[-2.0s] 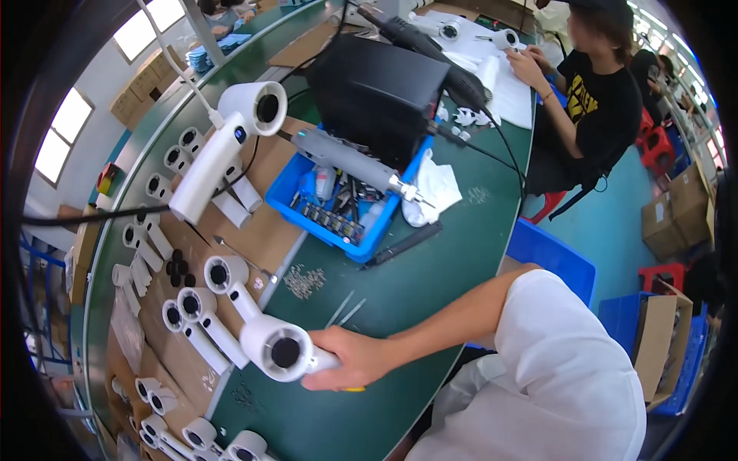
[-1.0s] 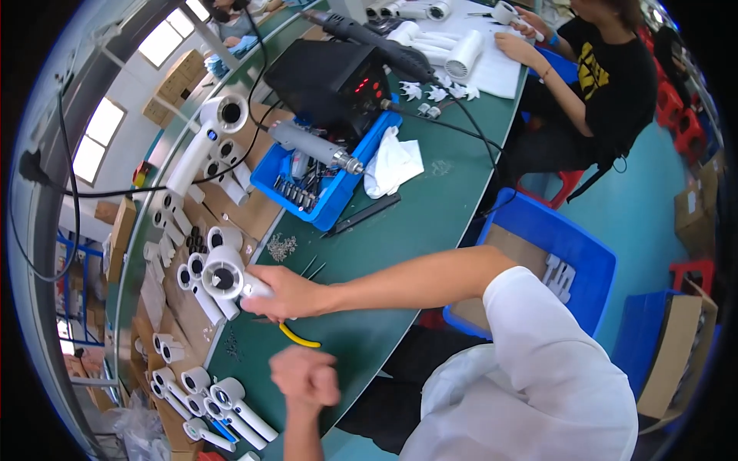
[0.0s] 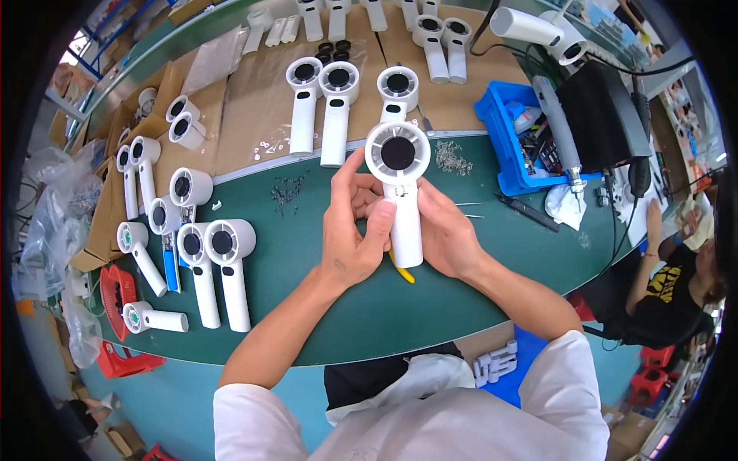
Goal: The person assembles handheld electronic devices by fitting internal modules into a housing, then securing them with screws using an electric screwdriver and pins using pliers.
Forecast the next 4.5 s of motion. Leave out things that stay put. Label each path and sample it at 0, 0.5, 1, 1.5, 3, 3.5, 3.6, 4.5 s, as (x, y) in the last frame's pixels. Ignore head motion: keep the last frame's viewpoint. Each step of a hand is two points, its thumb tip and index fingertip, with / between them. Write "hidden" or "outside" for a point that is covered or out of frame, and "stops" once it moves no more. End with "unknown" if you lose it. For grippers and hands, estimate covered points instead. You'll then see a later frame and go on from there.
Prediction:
right hand: (423, 189)/(379, 177) (389, 215)/(381, 189) (390, 219)/(384, 202) (388, 215)/(384, 195) (390, 216)/(382, 198) (400, 210)/(380, 193) stops

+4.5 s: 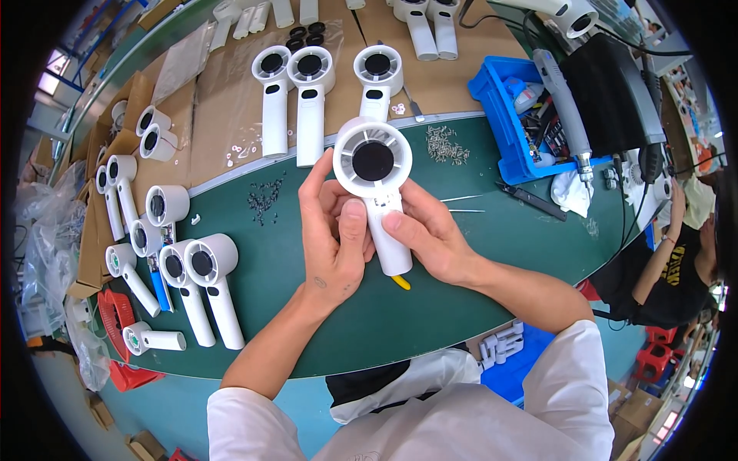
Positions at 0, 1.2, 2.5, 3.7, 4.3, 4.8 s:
white handheld fan with open display slot: (382, 196) (573, 325) (322, 140) (319, 137) (300, 130) (300, 127)
left hand: (355, 204)/(331, 153) (333, 171)/(340, 167) (322, 183)/(316, 147) (315, 179)/(305, 147) (307, 174)/(295, 141) (300, 170)/(285, 135)
right hand: (387, 216)/(363, 191) (573, 338)/(564, 310) (374, 150)/(337, 132) (346, 138)/(319, 153) (329, 143)/(301, 140) (331, 145)/(325, 177)

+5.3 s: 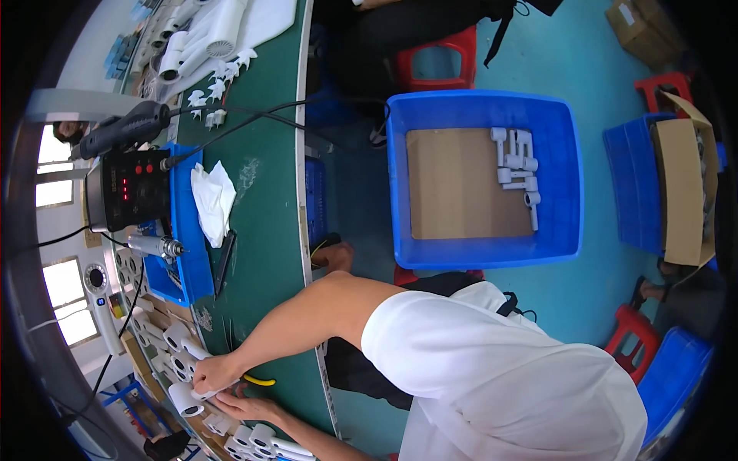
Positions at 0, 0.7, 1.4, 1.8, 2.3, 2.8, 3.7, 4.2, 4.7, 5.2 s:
white handheld fan with open display slot: (197, 394) (205, 407) (207, 408) (210, 403) (220, 405) (234, 413) (221, 409) stops
left hand: (216, 396)/(211, 388) (181, 393)/(173, 387) (211, 393)/(205, 392) (215, 395)/(204, 392) (225, 411)/(214, 389) (241, 416)/(235, 390) (222, 407)/(215, 396) (215, 405)/(211, 397) (215, 412)/(216, 397) (217, 410)/(218, 398)
right hand: (200, 392)/(209, 394) (209, 408)/(195, 403) (211, 412)/(201, 409) (211, 408)/(203, 405) (224, 406)/(217, 402) (256, 414)/(231, 406) (249, 403)/(226, 406) (244, 401)/(218, 408) (243, 404)/(223, 411) (247, 405)/(225, 410)

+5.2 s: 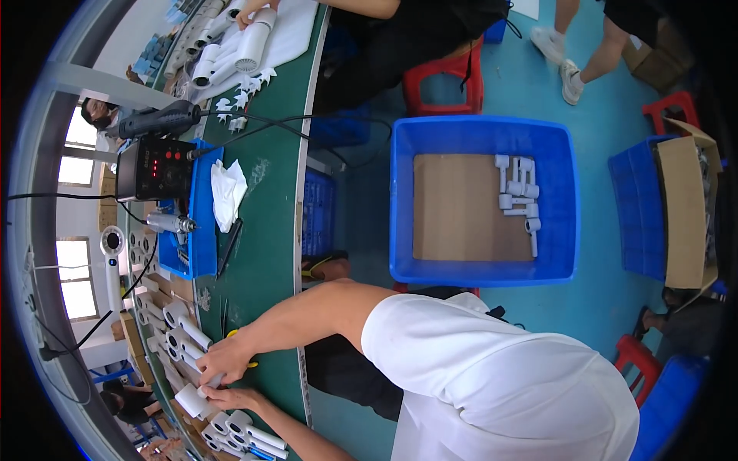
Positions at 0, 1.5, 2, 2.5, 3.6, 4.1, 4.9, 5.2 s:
white handheld fan with open display slot: (202, 392) (209, 373) (209, 368) (210, 364) (210, 362) (207, 364) (207, 362) (192, 372)
left hand: (200, 388)/(204, 378) (213, 377)/(207, 366) (214, 371)/(210, 362) (218, 368)/(215, 361) (216, 368)/(215, 361) (210, 368)/(208, 357) (213, 366)/(209, 357) (198, 380)/(193, 366)
right hand: (229, 387)/(208, 388) (232, 371)/(208, 365) (230, 368)/(206, 359) (231, 369)/(204, 356) (235, 366)/(214, 356) (229, 363)/(207, 354) (226, 359)/(205, 356) (215, 349)/(202, 342)

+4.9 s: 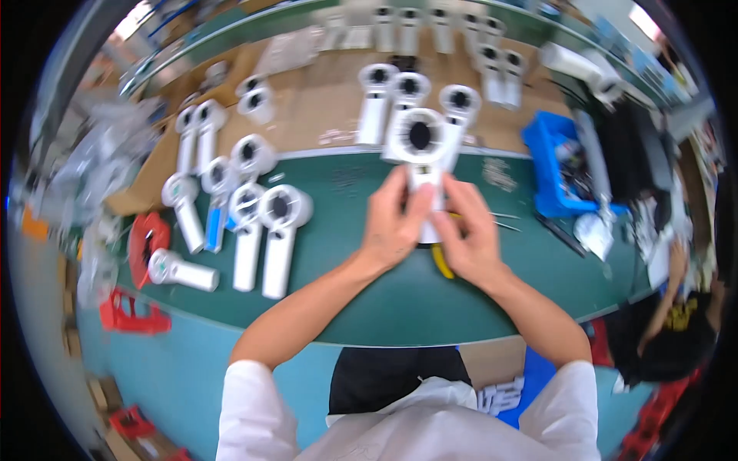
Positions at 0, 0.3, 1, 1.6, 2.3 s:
white handheld fan with open display slot: (424, 171) (406, 141) (413, 150) stops
left hand: (428, 189)/(430, 174) (405, 160)/(409, 139) (437, 173)/(413, 145) (438, 181)/(416, 148) (431, 179)/(410, 151)
right hand: (440, 214)/(440, 173) (460, 201)/(457, 168) (505, 238)/(468, 256) (575, 460)/outside unknown

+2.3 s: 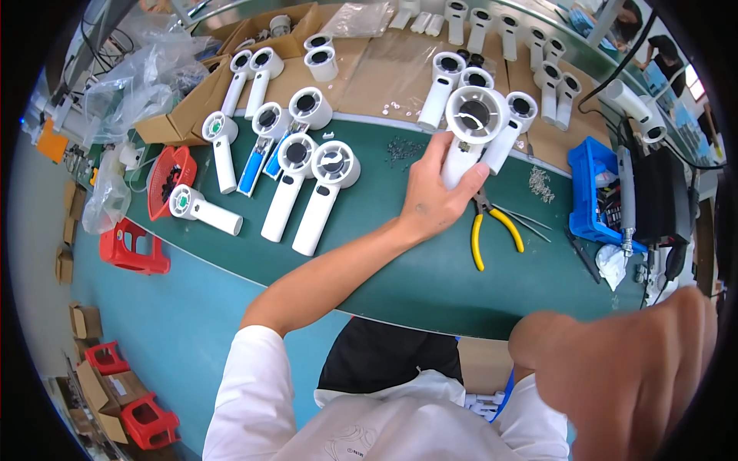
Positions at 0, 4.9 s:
yellow-handled pliers: (490, 225) (505, 227)
left hand: (481, 168)/(464, 138) (498, 229)/(501, 224)

